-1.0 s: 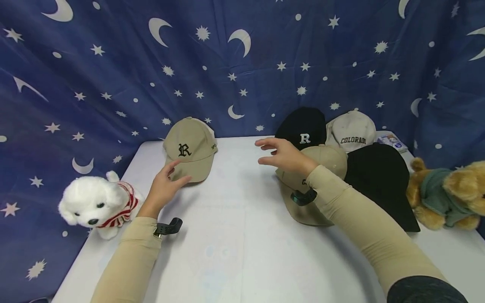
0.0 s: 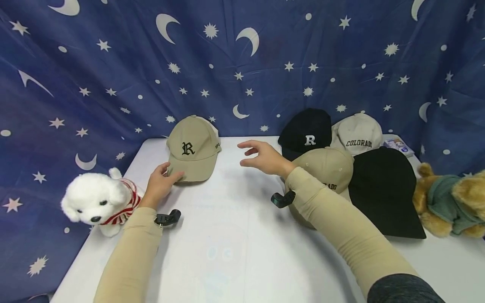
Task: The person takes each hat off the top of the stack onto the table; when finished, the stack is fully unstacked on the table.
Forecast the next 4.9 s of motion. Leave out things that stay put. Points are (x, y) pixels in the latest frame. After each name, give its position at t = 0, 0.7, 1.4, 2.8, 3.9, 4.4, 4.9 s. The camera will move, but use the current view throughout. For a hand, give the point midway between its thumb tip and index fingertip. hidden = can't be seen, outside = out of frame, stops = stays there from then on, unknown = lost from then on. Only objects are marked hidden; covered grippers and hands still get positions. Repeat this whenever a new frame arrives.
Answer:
khaki cap with black letter R: (193, 148) (194, 148) (195, 149) (202, 150) (201, 151) (203, 155) (207, 160)
left hand: (175, 167) (173, 166) (180, 167) (189, 169) stops
right hand: (238, 154) (234, 159) (236, 160) (231, 158) (214, 134) (215, 140) (220, 144)

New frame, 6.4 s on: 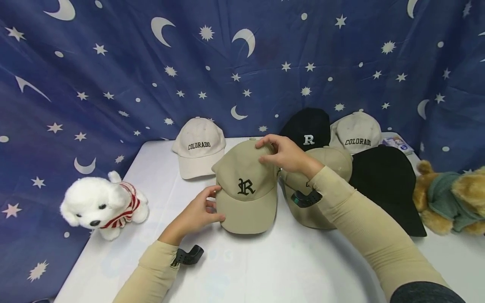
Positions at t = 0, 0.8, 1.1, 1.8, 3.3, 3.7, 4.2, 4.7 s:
khaki cap with black letter R: (246, 185) (255, 194) (255, 194) (257, 194) (258, 198) stops
left hand: (223, 201) (231, 212) (232, 211) (234, 199) (234, 205) (226, 199) (197, 170) (185, 161)
right hand: (257, 153) (263, 163) (265, 163) (269, 163) (270, 165) stops

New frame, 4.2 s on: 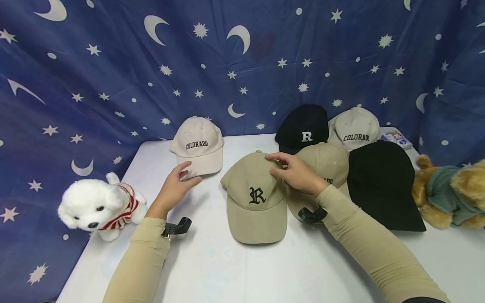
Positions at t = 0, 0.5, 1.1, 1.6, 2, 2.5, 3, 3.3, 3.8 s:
pale pink COLORADO cap: (198, 146) (198, 146) (199, 145) (211, 145) (224, 143) (234, 141) (238, 139) (242, 138) (248, 137)
left hand: (195, 169) (183, 160) (187, 161) (198, 159) (212, 158) (222, 157) (224, 152) (226, 149) (231, 149)

